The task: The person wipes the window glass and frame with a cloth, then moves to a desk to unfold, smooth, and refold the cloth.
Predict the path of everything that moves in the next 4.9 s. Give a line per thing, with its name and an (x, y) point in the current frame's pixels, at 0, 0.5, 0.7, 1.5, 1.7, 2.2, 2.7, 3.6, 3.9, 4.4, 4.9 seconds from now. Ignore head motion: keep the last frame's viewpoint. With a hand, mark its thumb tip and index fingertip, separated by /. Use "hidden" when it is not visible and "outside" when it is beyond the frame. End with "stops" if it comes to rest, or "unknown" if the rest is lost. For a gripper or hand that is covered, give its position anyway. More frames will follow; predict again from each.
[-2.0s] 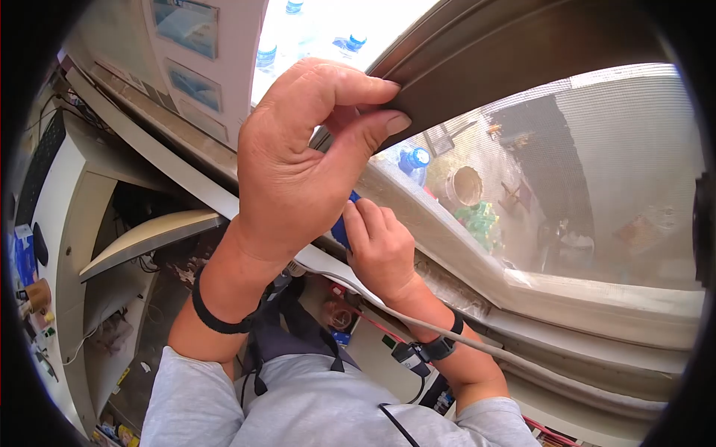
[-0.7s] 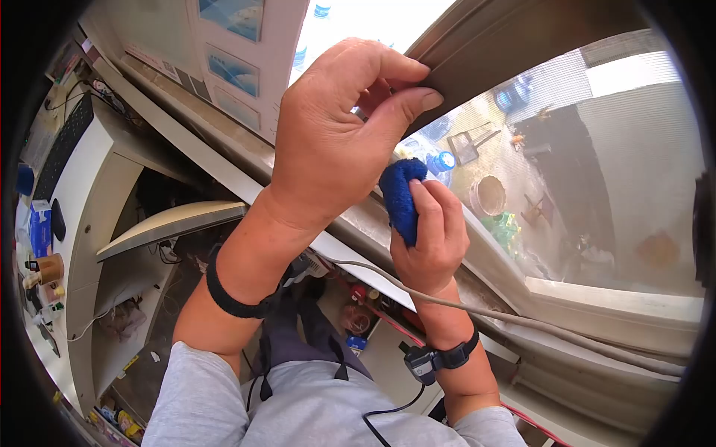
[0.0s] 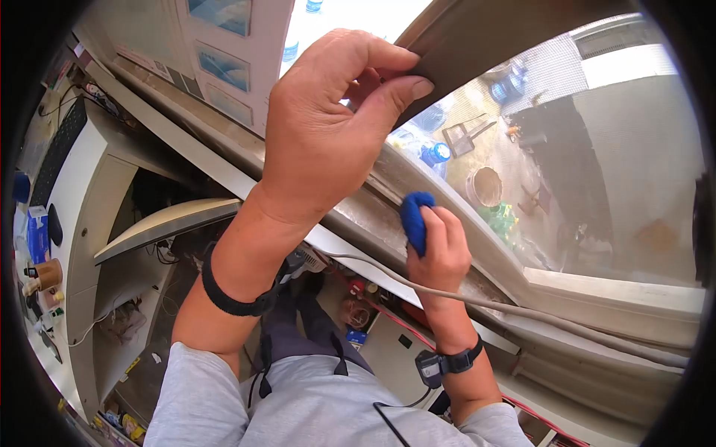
blue cleaning cloth: (416, 219) (399, 207) (456, 248) (385, 210) (474, 279) (447, 239) (460, 246) (509, 300) (417, 219) (423, 235) (474, 335)
left hand: (407, 87)/(405, 66) (404, 87)/(408, 61) (401, 86)/(402, 60) (393, 78)/(392, 53) (402, 80)/(397, 57) (412, 80)/(401, 59) (397, 68)/(386, 50) (146, 253)/(148, 235) (180, 314)/(180, 305) (166, 316)/(167, 313) (293, 191)/(297, 138)
right hand: (421, 230)/(424, 207) (404, 223)/(409, 197) (451, 255)/(469, 237) (391, 229)/(402, 209) (469, 283)/(482, 272) (446, 253)/(467, 243) (458, 261)/(479, 250) (513, 292)/(523, 293) (413, 228)/(428, 221) (419, 245)/(434, 236) (480, 333)/(488, 329)

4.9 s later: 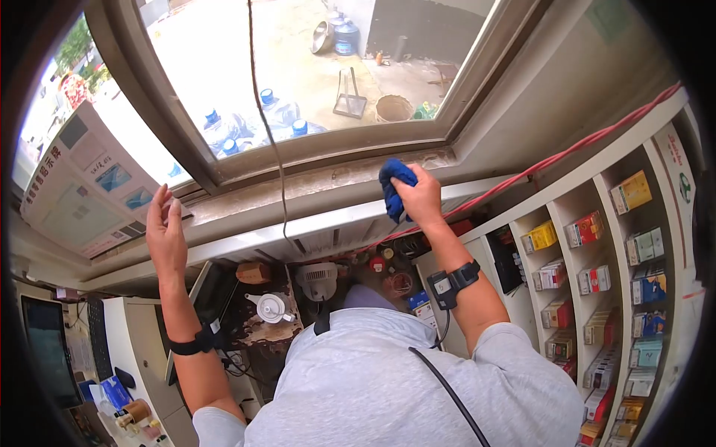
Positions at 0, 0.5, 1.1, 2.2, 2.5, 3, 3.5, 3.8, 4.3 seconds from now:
blue cleaning cloth: (395, 186) (415, 219) (402, 216) (245, 70) outside (238, 28) (307, 59) (336, 98) (396, 40)
left hand: (174, 204)/(165, 188) (167, 130)/(148, 130) (170, 125)/(154, 131) (159, 130)/(156, 126) (155, 135)/(154, 127) (157, 136)/(157, 125) (163, 140)/(162, 130) (164, 141)/(163, 131) (168, 152)/(164, 136)
right hand: (395, 179)/(401, 171) (416, 216)/(422, 209) (401, 212)/(406, 203) (251, 68)/(241, 48) unknown

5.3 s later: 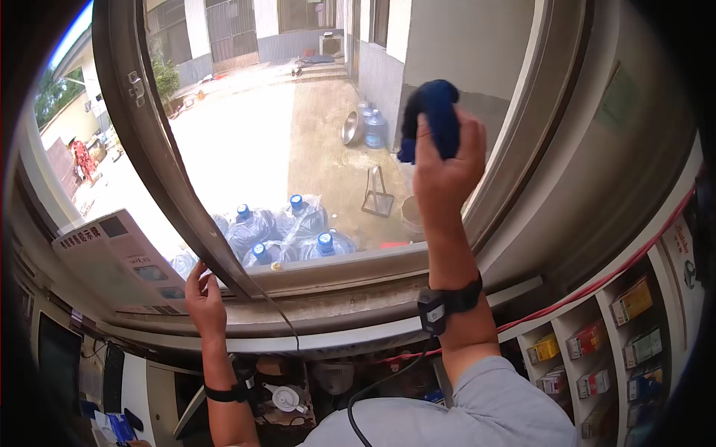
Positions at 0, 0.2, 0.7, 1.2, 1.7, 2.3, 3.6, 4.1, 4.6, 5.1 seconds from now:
blue cleaning cloth: (432, 118) (305, 166) (415, 269) (349, 359) (348, 425) outside outside outside outside hidden
left hand: (209, 277)/(201, 259) (210, 278)/(202, 259) (219, 310)/(217, 301) (302, 381)/(300, 378) (321, 415)/(330, 404) outside outside unknown
right hand: (409, 130)/(425, 114) (338, 168)/(331, 143) (426, 263)/(403, 254) (354, 366)/(347, 342) (350, 410)/(344, 404) (328, 436)/outside outside outside outside unknown

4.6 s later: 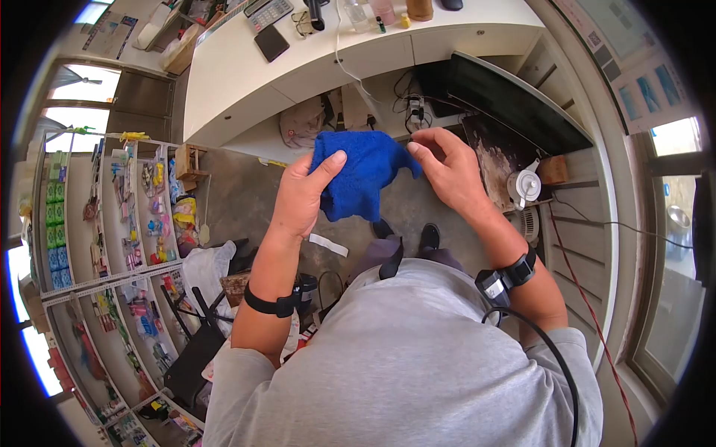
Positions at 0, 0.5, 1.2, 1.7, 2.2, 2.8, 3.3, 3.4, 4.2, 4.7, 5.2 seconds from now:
blue cleaning cloth: (358, 171) (247, 158) (130, 125) (131, 61) (201, 88) (203, 93) (195, 93) (204, 93) (187, 92) (206, 89) (209, 89)
left hand: (334, 148)/(348, 147) (199, 147)/(218, 147) (105, 132)/(110, 131) (107, 79)/(110, 74) (182, 130)/(183, 122) (182, 139)/(181, 131) (182, 90)/(184, 87) (189, 83)/(191, 80) (169, 103)/(168, 98) (191, 76)/(191, 69) (181, 130)/(180, 125)
right hand: (408, 147)/(407, 145) (260, 124)/(258, 130) (137, 92)/(143, 86) (135, 21)/(139, 16) (220, 108)/(217, 105) (221, 109)/(217, 104) (209, 78)/(210, 74) (206, 73)/(208, 69) (194, 86)/(194, 75) (212, 69)/(213, 58) (218, 105)/(215, 98)

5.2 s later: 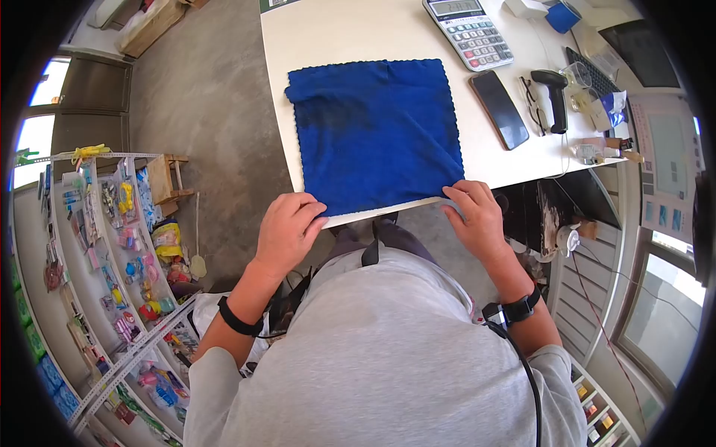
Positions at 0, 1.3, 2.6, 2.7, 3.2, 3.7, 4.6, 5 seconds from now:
blue cleaning cloth: (376, 135) (386, 168) (378, 123) (378, 121) (386, 142) (376, 149) (378, 155) (404, 156)
left hand: (322, 219)/(319, 207) (318, 255)/(320, 249) (320, 166)/(326, 148) (317, 160)/(323, 144) (298, 116)/(305, 112) (312, 152)/(303, 140) (346, 124)/(348, 116) (377, 138)/(367, 119)
right hand: (450, 204)/(450, 192) (461, 243)/(458, 226) (448, 154)/(441, 134) (448, 150)/(443, 133) (457, 100)/(445, 105) (436, 136)/(433, 128) (402, 146)/(386, 126) (417, 209)/(392, 176)

